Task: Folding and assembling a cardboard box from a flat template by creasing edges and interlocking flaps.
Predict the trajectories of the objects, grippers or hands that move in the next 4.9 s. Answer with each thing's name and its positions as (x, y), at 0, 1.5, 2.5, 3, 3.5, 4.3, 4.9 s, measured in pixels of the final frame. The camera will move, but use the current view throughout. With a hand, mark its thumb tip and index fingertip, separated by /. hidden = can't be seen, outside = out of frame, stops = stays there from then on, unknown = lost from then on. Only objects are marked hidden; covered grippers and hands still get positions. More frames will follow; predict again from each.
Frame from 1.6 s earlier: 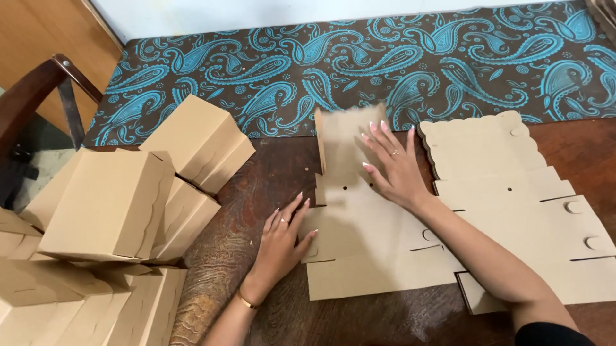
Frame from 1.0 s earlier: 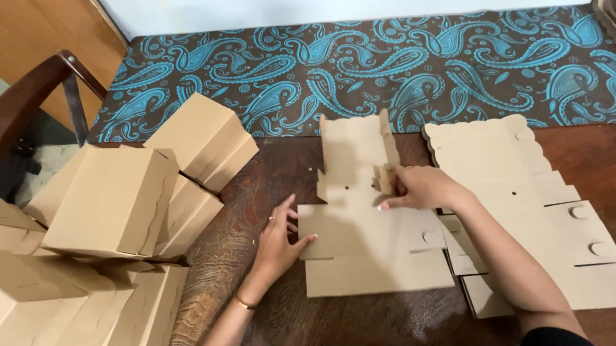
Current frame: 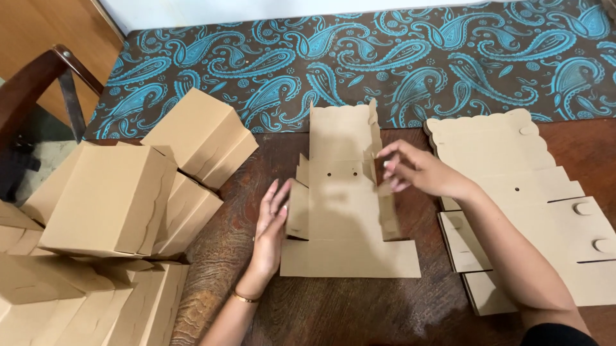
left hand: (283, 208)/(275, 180) (342, 258)/(339, 208) (354, 250)/(347, 210) stops
right hand: (390, 165)/(380, 156) (368, 239)/(379, 212) (398, 211)/(397, 199) (410, 220)/(391, 182) (393, 228)/(383, 196) (390, 242)/(381, 214) (388, 269)/(380, 199)

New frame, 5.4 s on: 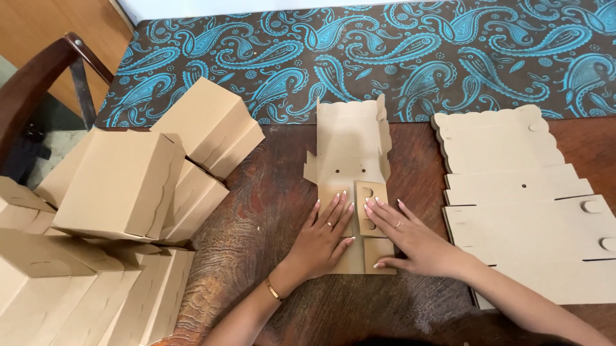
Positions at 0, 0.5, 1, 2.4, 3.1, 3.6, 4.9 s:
left hand: (354, 241)/(355, 208) (364, 259)/(355, 209) (365, 263)/(355, 213) (362, 258)/(353, 214) (356, 270)/(353, 216) (349, 258)/(349, 217) (339, 231)/(337, 214)
right hand: (375, 268)/(367, 215) (366, 263)/(361, 217) (363, 269)/(359, 221) (364, 269)/(359, 220) (365, 250)/(366, 215) (375, 251)/(363, 220) (377, 230)/(377, 229)

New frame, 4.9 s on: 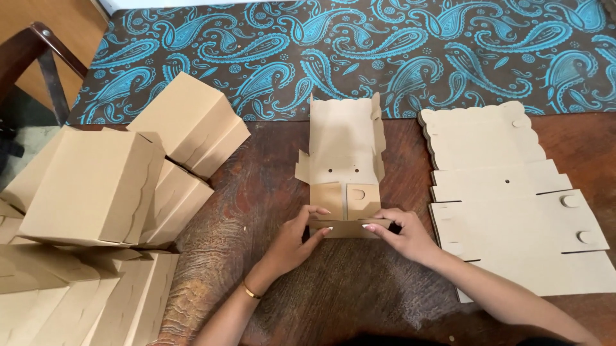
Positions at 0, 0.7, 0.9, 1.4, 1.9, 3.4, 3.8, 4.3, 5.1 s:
cardboard box template: (345, 183) (342, 189) (342, 193) (342, 193) (340, 198) (337, 186) (330, 190) (327, 208) (329, 210)
left hand: (328, 229)/(326, 212) (338, 253)/(335, 214) (308, 257)/(328, 207) (327, 273)/(333, 228) (316, 198)/(312, 196) (285, 128)/(287, 102) (337, 140)/(324, 104) (341, 139)/(336, 112) (349, 150)/(344, 128)
right hand: (366, 227)/(366, 226) (374, 226)/(365, 234) (387, 219)/(368, 218) (385, 211)/(380, 223) (401, 172)/(393, 186) (397, 113)/(385, 95) (390, 114)/(388, 101) (367, 131)/(376, 130) (361, 140)/(365, 141)

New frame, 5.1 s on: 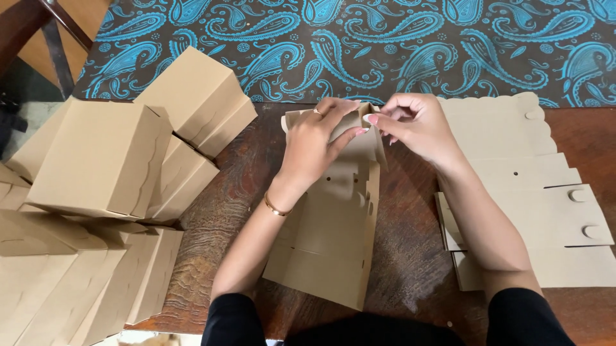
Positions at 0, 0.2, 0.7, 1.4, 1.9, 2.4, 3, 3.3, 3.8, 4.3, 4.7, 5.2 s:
cardboard box template: (337, 190) (334, 190) (332, 186) (331, 186) (332, 186) (347, 171) (354, 169) (352, 164) (351, 161) (369, 163) (369, 170) (367, 175)
left hand: (361, 129)/(357, 107) (362, 127)/(357, 106) (362, 128)/(357, 113) (361, 126)/(363, 110) (362, 131)/(361, 116) (321, 102)/(300, 61) (323, 102)/(309, 68) (326, 104)/(308, 67) (332, 107)/(310, 68) (348, 120)/(336, 68) (343, 116)/(342, 79) (349, 120)/(339, 124)
right hand: (373, 121)/(376, 122) (370, 117)/(371, 122) (368, 120)/(348, 105) (371, 113)/(355, 102) (363, 120)/(356, 115) (400, 85)/(391, 82) (402, 78)/(419, 76) (394, 86)/(413, 88) (394, 95)/(401, 90) (416, 74)/(430, 93) (384, 119)/(381, 125) (378, 117)/(372, 139)

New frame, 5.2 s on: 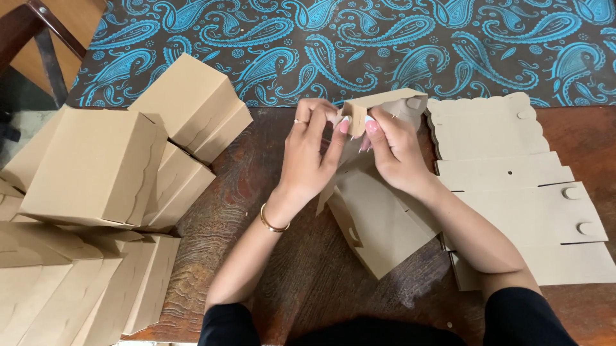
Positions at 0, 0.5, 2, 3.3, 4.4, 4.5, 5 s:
cardboard box template: (364, 178) (370, 183) (374, 188) (384, 173) (380, 177) (379, 177) (370, 173)
left hand: (344, 123)/(334, 128) (350, 129)/(337, 139) (367, 150)/(349, 157) (373, 162)/(364, 119) (352, 138)/(340, 90) (351, 134)/(333, 86) (328, 125)/(321, 78)
right hand: (373, 120)/(367, 142) (366, 129)/(362, 147) (382, 148)/(363, 165) (368, 158)/(355, 148) (351, 146)/(354, 137) (350, 145)/(350, 135) (366, 128)/(360, 119)

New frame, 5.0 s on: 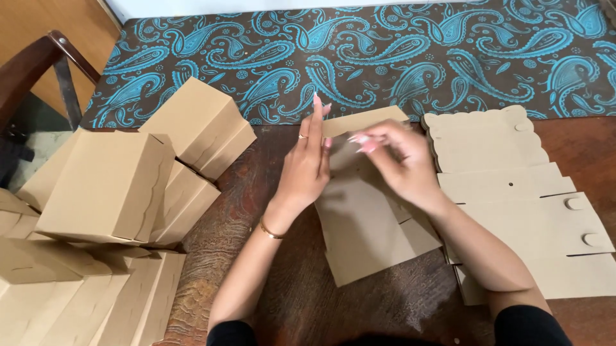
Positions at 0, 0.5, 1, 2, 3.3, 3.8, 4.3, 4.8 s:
cardboard box template: (368, 187) (316, 150) (325, 158) (327, 145) (327, 156) (321, 149) (314, 139) (307, 131)
left hand: (326, 142)/(318, 98) (241, 119)/(231, 79) (282, 112)/(199, 75) (332, 137)/(312, 108) (334, 143)/(335, 123) (341, 142)/(336, 117) (336, 141)/(329, 115) (340, 144)/(335, 121)
right hand: (362, 144)/(356, 136) (350, 169)/(356, 117) (378, 132)/(373, 127) (377, 127)/(377, 128) (363, 147)/(368, 146) (351, 151)/(357, 151) (358, 141)/(363, 144) (354, 147)/(359, 157)

